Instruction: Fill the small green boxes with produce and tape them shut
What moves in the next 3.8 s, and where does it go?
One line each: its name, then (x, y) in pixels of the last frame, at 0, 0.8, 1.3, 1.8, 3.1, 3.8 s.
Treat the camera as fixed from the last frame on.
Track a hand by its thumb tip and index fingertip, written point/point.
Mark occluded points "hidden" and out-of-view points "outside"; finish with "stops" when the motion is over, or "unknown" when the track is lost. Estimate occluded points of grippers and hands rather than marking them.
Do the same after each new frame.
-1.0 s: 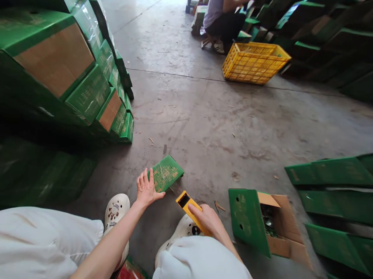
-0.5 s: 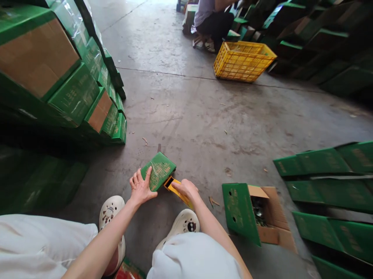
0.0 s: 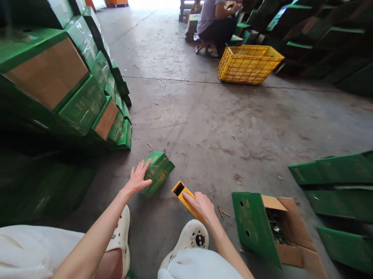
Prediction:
small green cardboard box: (157, 173) (136, 165) (118, 168) (108, 171) stops
small green cardboard box: (273, 229) (273, 229) (273, 229) (273, 229) (170, 200) (166, 195)
yellow tape dispenser: (188, 201) (188, 201) (202, 211) (320, 263) (225, 206) (196, 185)
left hand: (149, 178)/(150, 160) (131, 168)/(124, 156) (122, 172)/(106, 163) (132, 185)/(130, 173) (158, 210)/(153, 212) (151, 184)/(147, 181)
right hand: (184, 193)/(191, 201) (186, 193)/(194, 204) (202, 204)/(207, 219) outside/(318, 258) (216, 213)/(224, 211) (183, 191)/(195, 189)

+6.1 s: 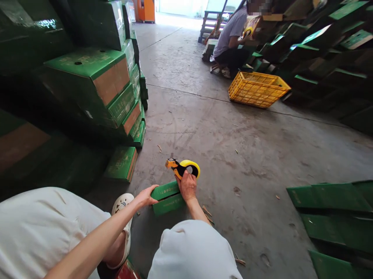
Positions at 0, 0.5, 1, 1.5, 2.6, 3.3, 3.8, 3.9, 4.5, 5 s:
small green cardboard box: (168, 198) (169, 197) (175, 196) (174, 200) (166, 196) (166, 196) (166, 196) (166, 196) (166, 196) (171, 195)
yellow tape dispenser: (185, 169) (180, 169) (195, 175) (186, 191) (175, 191) (172, 190) (183, 198) (181, 197) stops
left hand: (157, 203)/(160, 188) (174, 214)/(171, 183) (166, 209)/(179, 185) (169, 211)/(178, 186) unknown
right hand: (178, 175)/(183, 171) (175, 176)/(177, 170) (187, 180)/(194, 179) (186, 188)/(184, 194) (173, 188)/(177, 195) (171, 187)/(177, 195) (182, 194)/(190, 203) (180, 194)/(189, 203) (177, 193)/(187, 202) (177, 192)/(187, 201)

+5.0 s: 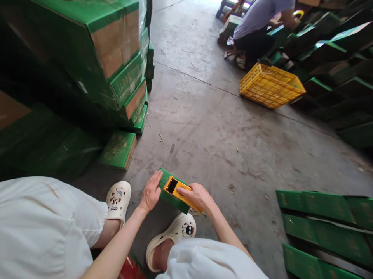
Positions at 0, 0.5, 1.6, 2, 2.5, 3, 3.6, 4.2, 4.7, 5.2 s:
small green cardboard box: (172, 191) (174, 191) (181, 197) (180, 198) (179, 198) (176, 196) (175, 190) (174, 189) (180, 193) (180, 193)
yellow tape dispenser: (181, 193) (199, 205) (232, 251) (244, 261) (222, 235) (219, 229) (215, 219) (207, 211) (202, 213) (201, 215)
left hand: (157, 184)/(160, 170) (161, 198)/(166, 174) (178, 211)/(191, 191) (178, 211)/(191, 191) (178, 212)/(193, 195) (173, 211)/(190, 192) (171, 191)/(166, 174) (176, 169)/(172, 170) (191, 182)/(187, 188) (194, 192)/(191, 197)
right hand: (178, 188)/(188, 197) (191, 201)/(202, 209) (228, 245)/(237, 257) (240, 256)/(249, 267) (215, 229)/(221, 236) unknown

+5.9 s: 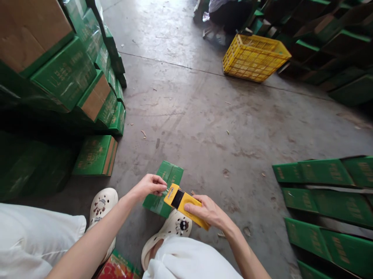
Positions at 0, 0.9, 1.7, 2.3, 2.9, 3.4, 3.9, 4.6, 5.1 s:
small green cardboard box: (163, 189) (163, 189) (158, 183) (154, 184) (160, 183) (160, 183) (150, 172) (141, 157) (162, 187)
yellow tape dispenser: (186, 205) (198, 202) (180, 194) (171, 196) (173, 203) (170, 199) (168, 195) (147, 169) (171, 205)
left hand: (167, 187)/(164, 186) (157, 173)/(154, 174) (155, 182)/(147, 165) (142, 174)/(143, 171) (158, 208)/(151, 179) (156, 207)/(153, 178) (142, 186)/(142, 166) (135, 174)/(132, 152) (154, 208)/(153, 182)
right hand: (186, 206)/(191, 212) (192, 199)/(202, 205) (175, 193)/(185, 199) (168, 194)/(175, 200) (172, 201)/(178, 207) unknown

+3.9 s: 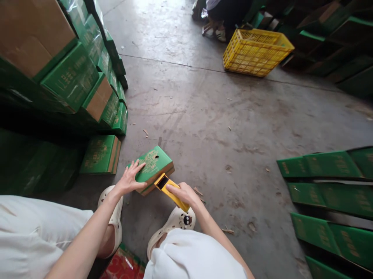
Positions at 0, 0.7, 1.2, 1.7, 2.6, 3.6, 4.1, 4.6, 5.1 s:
small green cardboard box: (153, 169) (144, 155) (165, 183) (160, 177) (149, 167) (148, 165) stops
yellow tape dispenser: (171, 191) (150, 166) (174, 200) (194, 213) (170, 186) (170, 182) (175, 184) (180, 187) (182, 192)
left hand: (145, 183)/(145, 164) (138, 172)/(135, 150) (158, 204)/(155, 178) (152, 188)/(145, 164) (141, 164)/(136, 158) (154, 160)/(142, 146) (159, 171)/(151, 152) (155, 169)/(154, 153) (139, 172)/(154, 153)
right hand: (167, 186)/(174, 196) (147, 161)/(154, 170) (173, 194)/(179, 203) (195, 217)/(200, 228) (167, 179)/(173, 189) (165, 175)/(172, 185) unknown

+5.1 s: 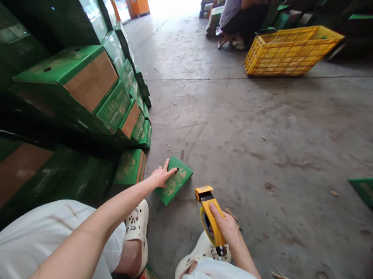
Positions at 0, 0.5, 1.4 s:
small green cardboard box: (172, 180) (134, 172) (117, 160)
yellow tape dispenser: (211, 216) (208, 206) (131, 165)
left hand: (163, 189)/(177, 170) (125, 178)/(137, 156) (104, 164)/(105, 156)
right hand: (209, 204)/(210, 219) (206, 195)/(208, 210) (131, 173)/(140, 168)

